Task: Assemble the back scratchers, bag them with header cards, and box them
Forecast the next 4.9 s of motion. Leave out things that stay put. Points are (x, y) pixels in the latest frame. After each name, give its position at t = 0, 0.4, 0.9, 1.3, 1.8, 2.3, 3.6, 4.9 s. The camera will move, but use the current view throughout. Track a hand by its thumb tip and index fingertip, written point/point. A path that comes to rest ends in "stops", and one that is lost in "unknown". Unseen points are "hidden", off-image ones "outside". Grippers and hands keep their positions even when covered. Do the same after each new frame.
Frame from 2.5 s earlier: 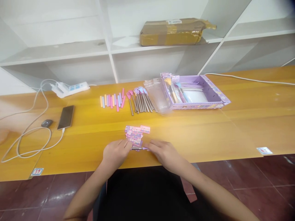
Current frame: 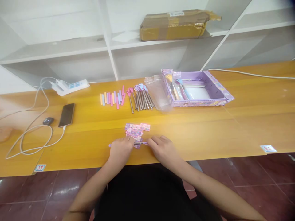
purple telescopic back scratcher: (138, 144) (141, 141) (141, 141) (143, 139) (144, 133) (143, 132) (136, 125) (158, 145)
clear plastic bag: (159, 93) (159, 93) (159, 93) (159, 93) (159, 93) (156, 93) (134, 117) (105, 131)
left hand: (126, 143)/(129, 145) (131, 141)/(132, 144) (134, 141)/(133, 143) (136, 142)/(134, 145) (132, 141)/(134, 142) (132, 140)/(133, 142) (132, 138)/(140, 137) (119, 132)/(121, 134)
right hand: (150, 142)/(149, 146) (149, 140)/(150, 139) (150, 139)/(151, 140) (159, 135)/(155, 136) (163, 105)/(164, 103) (161, 111)/(163, 108) (154, 142)/(143, 139) (156, 136)/(157, 149)

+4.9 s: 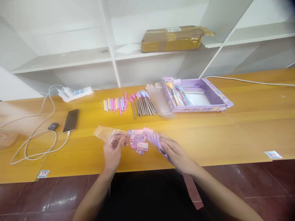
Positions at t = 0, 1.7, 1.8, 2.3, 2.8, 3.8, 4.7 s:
purple telescopic back scratcher: (162, 150) (178, 190) (179, 191) (156, 147) (153, 149) (149, 151) (134, 146)
clear plastic bag: (110, 135) (117, 135) (117, 135) (115, 134) (119, 134) (126, 131) (117, 130)
left hand: (123, 137)/(125, 139) (132, 139)/(132, 143) (132, 139)/(132, 144) (129, 138)/(129, 140) (130, 139)/(130, 141) (137, 147)/(137, 146) (136, 145)/(138, 145)

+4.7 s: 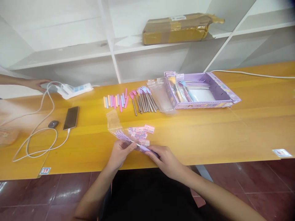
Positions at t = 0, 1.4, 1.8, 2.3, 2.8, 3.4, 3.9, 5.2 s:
purple telescopic back scratcher: (135, 144) (128, 136) (126, 133) (127, 131) (129, 132) (134, 134) stops
clear plastic bag: (117, 128) (120, 123) (120, 125) (125, 126) (126, 128) (131, 129) stops
left hand: (137, 143)/(139, 143) (145, 151)/(144, 151) (145, 152)/(144, 152) (140, 146)/(139, 147) (139, 144)/(137, 138) (142, 151)/(143, 142) (145, 155)/(145, 143) (143, 151)/(144, 147)
right hand: (145, 152)/(142, 155) (148, 158)/(144, 156) (144, 161)/(147, 147) (146, 152)/(144, 145) (148, 158)/(146, 157) (148, 151)/(148, 151) (149, 147)/(150, 140) (150, 146)/(152, 154)

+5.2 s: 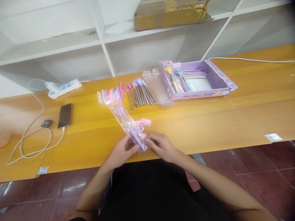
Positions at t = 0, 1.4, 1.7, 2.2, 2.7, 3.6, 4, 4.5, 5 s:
purple telescopic back scratcher: (130, 129) (138, 152) (137, 152) (133, 153) stops
clear plastic bag: (127, 124) (138, 151) (138, 151) (133, 152) stops
pink header card: (146, 122) (146, 122) (146, 126) (146, 134) (121, 121) (120, 119) (122, 121) (123, 123) (123, 125)
left hand: (139, 145)/(140, 141) (132, 137)/(132, 127) (130, 135)/(128, 125) (119, 128)/(119, 124) (118, 127)/(116, 127) (119, 130)/(113, 121) stops
right hand: (145, 139)/(148, 147) (149, 132)/(145, 125) (150, 131)/(147, 129) (148, 136)/(145, 136) (126, 122)/(124, 122) (126, 117)/(117, 114) (126, 118)/(122, 116) (127, 120)/(121, 119) (128, 125)/(122, 124)

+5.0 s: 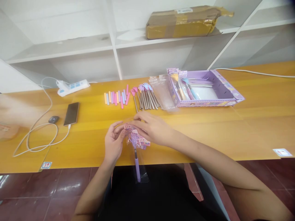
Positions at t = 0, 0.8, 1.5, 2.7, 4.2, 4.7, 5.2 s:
purple telescopic back scratcher: (136, 155) (137, 155) (135, 158) (136, 156) (193, 85) (194, 92) hidden
clear plastic bag: (136, 153) (137, 154) (136, 154) (136, 153) (192, 78) (193, 90) (186, 85)
pink header card: (130, 126) (133, 127) (130, 126) (132, 128) (193, 57) (182, 72) (182, 74)
left hand: (125, 128)/(121, 123) (131, 132)/(132, 127) (125, 130)/(128, 130) (129, 132)/(129, 133) (122, 132)/(132, 131) (125, 133)/(133, 131) (127, 134)/(134, 132)
right hand: (135, 127)/(129, 125) (137, 128)/(127, 125) (139, 144)/(126, 140) (141, 150)/(139, 144) (192, 85)/(194, 87) (187, 89)/(194, 84) (184, 88)/(187, 86)

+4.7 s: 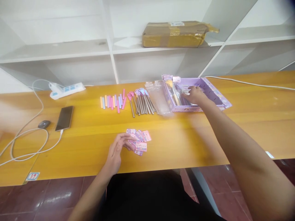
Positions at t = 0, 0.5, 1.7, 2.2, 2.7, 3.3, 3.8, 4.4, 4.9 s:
clear plastic bag: (187, 96) (180, 91) (182, 94) stops
yellow handle grip: (101, 103) (101, 103) (101, 103) (102, 101) (103, 103) (94, 107) (135, 148) (139, 144) (139, 142)
metal rod with yellow claw: hidden hidden hidden (137, 100) (137, 105) (150, 95) (194, 141) (177, 143) (176, 142)
left hand: (122, 139)/(130, 137) (124, 141)/(131, 138) (100, 103)/(100, 100) (101, 106)/(100, 104) (103, 108)/(100, 104) (94, 111)/(93, 114) (128, 151)/(134, 148) (129, 146)/(135, 141) (127, 145)/(134, 140)
right hand: (181, 95)/(187, 90) (179, 94)/(181, 92) (139, 101)/(137, 104) (135, 105)/(139, 103) (136, 107)/(140, 107) (146, 97)/(146, 106) (196, 135)/(184, 141) (180, 137)/(170, 143) (175, 138)/(170, 141)

